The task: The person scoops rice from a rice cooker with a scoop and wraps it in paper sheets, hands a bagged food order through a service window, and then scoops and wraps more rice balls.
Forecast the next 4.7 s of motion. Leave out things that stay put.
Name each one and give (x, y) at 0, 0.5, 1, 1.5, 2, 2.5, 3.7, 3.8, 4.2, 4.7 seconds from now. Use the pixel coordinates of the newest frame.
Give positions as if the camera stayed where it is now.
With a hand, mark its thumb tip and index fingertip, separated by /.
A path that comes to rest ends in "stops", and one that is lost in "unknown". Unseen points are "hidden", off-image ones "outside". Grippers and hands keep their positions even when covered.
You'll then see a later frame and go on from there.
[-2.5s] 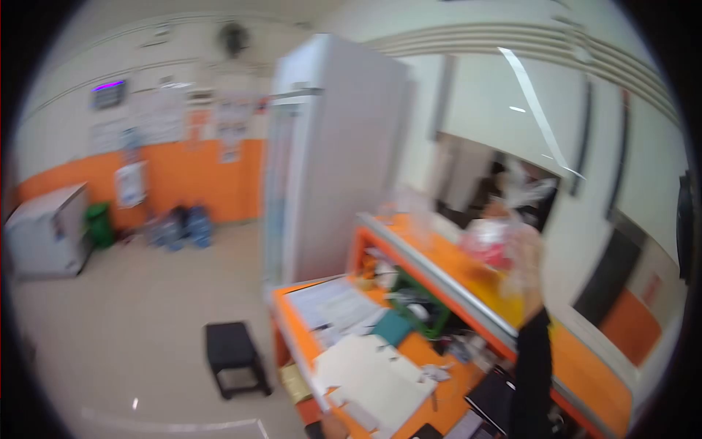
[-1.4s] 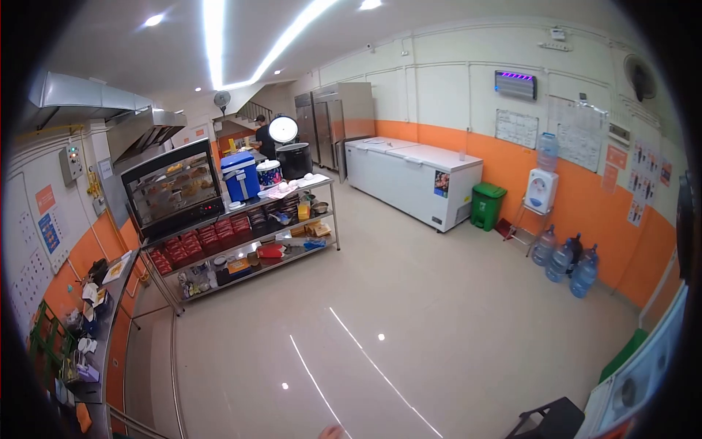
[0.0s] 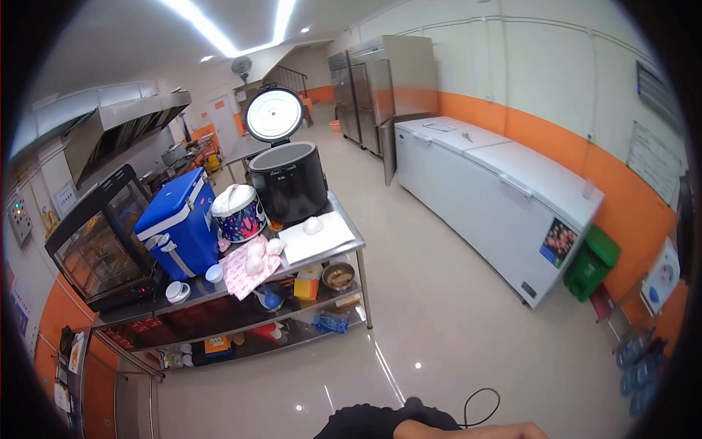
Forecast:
blue rice scoop: hidden hidden (290, 174) (290, 174) (290, 174) (290, 174) (273, 169) (280, 173) (294, 177) (296, 162)
wrapped rice ball: (313, 225) (313, 225) (309, 237) (306, 247) hidden hidden (237, 258) stops

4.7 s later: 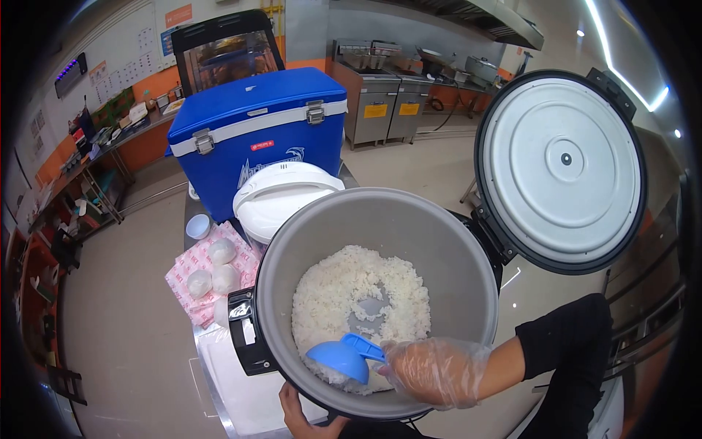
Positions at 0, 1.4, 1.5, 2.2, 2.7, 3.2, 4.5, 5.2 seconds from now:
blue rice scoop: (343, 358) (341, 360) (339, 347) (251, 361) (260, 366) (247, 384) (370, 337) (388, 355)
wrapped rice ball: hidden hidden hidden (198, 358) (243, 372) hidden (248, 386) (248, 386)
left hand: (346, 406)/(297, 381) (355, 414)/(294, 389) (347, 416)/(292, 388) (256, 418)/(230, 395) unknown
right hand: (382, 375)/(396, 364) (380, 385)/(388, 360) (375, 373)/(383, 353) outside/(260, 428) (274, 401)/(275, 385) (252, 404)/(253, 382) (376, 355)/(385, 339) (270, 389)/(270, 388)

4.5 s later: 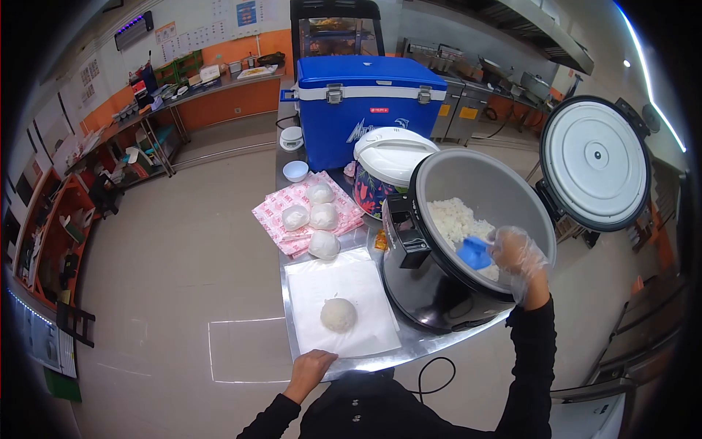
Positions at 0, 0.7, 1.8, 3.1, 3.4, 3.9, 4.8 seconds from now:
blue rice scoop: (475, 252) (486, 268) stops
wrapped rice ball: (338, 315) (338, 315) (337, 309) (347, 338) (343, 325) (337, 311) (338, 316)
white paper sheet: (340, 304) (339, 309) (344, 301) (345, 321) (342, 320) (337, 312) (338, 316)
left hand: (334, 361)/(334, 358) (314, 323)/(312, 318) (321, 298)/(319, 275) (338, 331)/(342, 320) (336, 332)/(338, 323) (316, 318)/(311, 301) (317, 331)/(316, 321)
right hand: (493, 250)/(496, 241) (367, 311)/(365, 312) (335, 337)/(329, 322) (355, 338)/(357, 331) (341, 315)/(340, 311) (359, 305)/(360, 285) (364, 322)/(354, 313)

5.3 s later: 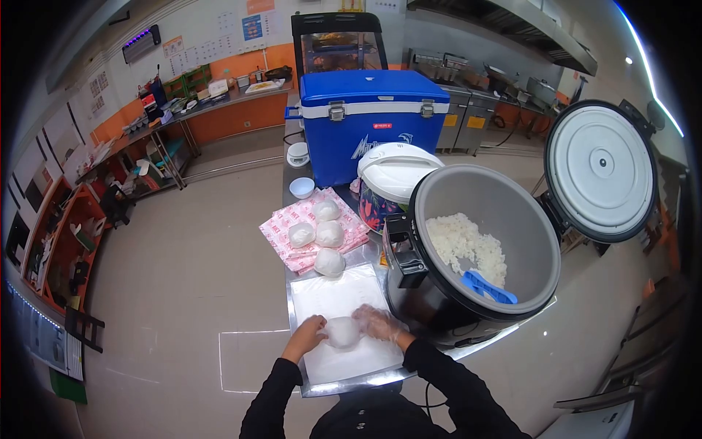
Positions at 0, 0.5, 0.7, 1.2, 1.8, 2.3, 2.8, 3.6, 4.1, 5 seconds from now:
wrapped rice ball: (342, 331) (345, 324) (344, 330) (354, 346) (352, 357) (351, 348) (359, 241) stops
left hand: (328, 337)/(324, 325) (322, 329)/(340, 314) (319, 338)/(337, 319) (334, 356)/(337, 341) (342, 352)/(345, 343) (365, 359)/(349, 339) (367, 239)/(345, 225) (464, 388)/(479, 361) (487, 420)/(499, 409) (493, 402)/(507, 394)
right hand: (357, 328)/(355, 318) (370, 325)/(358, 314) (364, 330)/(357, 317) (370, 320)/(351, 330) (359, 336)/(356, 337) (362, 326)/(359, 327) (420, 342)/(406, 335) (577, 343)/(574, 283) (595, 334)/(585, 288) (599, 328)/(580, 276)

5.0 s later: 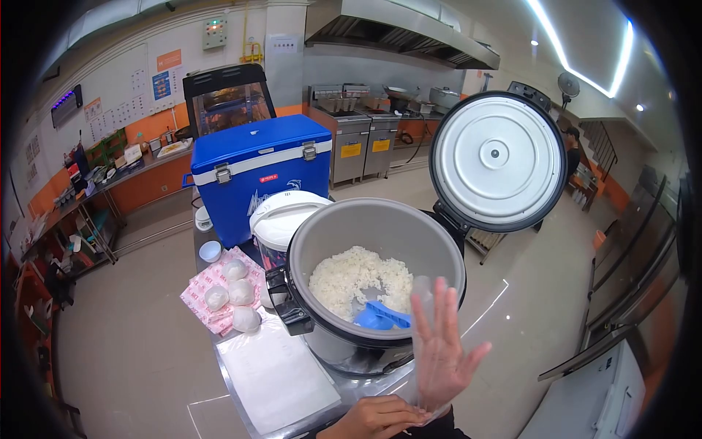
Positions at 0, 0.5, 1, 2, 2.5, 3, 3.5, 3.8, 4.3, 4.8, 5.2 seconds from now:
blue rice scoop: (380, 316) (378, 317) (374, 249) (346, 314) (360, 317) (340, 287) (357, 239) (341, 235) (278, 353) (271, 374) (276, 373)
wrapped rice ball: hidden hidden hidden hidden hidden (324, 284) (341, 230) (316, 225) (265, 353) (265, 362) (266, 368)
left hand: (413, 424)/(423, 415) (340, 411)/(349, 410) (352, 367)/(318, 338) (360, 360)/(321, 336) (356, 356)/(321, 334) (352, 367)/(320, 335) (278, 394)/(264, 378) (280, 406)/(254, 388) unknown
right hand: (498, 339)/(451, 295) (379, 317)/(382, 292) (395, 253)/(393, 247) (368, 309)/(376, 308) (382, 309)/(387, 304) (352, 294)/(354, 306) (362, 254)/(353, 268) (343, 265)/(327, 277) (284, 374)/(283, 368) (276, 390)/(269, 369) (277, 385)/(267, 367)

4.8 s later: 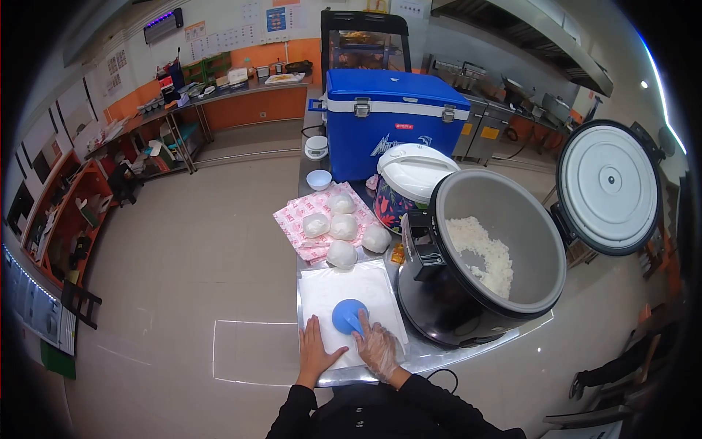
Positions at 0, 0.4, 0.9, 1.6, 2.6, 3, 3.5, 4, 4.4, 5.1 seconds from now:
blue rice scoop: (350, 316) (351, 317) (483, 259) (490, 269) stops
wrapped rice ball: (360, 301) (356, 308) (352, 315) (352, 315) (351, 313) (350, 312) (355, 310) (355, 317) (361, 328) (351, 315)
white paper sheet: (346, 302) (346, 302) (346, 302) (353, 309) (350, 306) (352, 303) (360, 305) (364, 313) (357, 322) (350, 316)
left hand: (347, 349)/(315, 318) (347, 348)/(317, 319) (352, 356)/(342, 338) (351, 358)/(346, 357) (332, 317)/(331, 299) (333, 316)/(333, 302) (337, 292)/(340, 281) (351, 314)/(353, 312) (349, 328)/(355, 319) (333, 322)/(329, 308)
right hand: (356, 334)/(360, 311) (355, 329)/(354, 308) (494, 288)/(513, 246) (438, 344)/(437, 313) (367, 305)/(371, 303) (366, 308)/(365, 303) (351, 333)/(344, 318) (356, 331)/(348, 319) (372, 326)/(375, 325) (369, 312)/(370, 289)

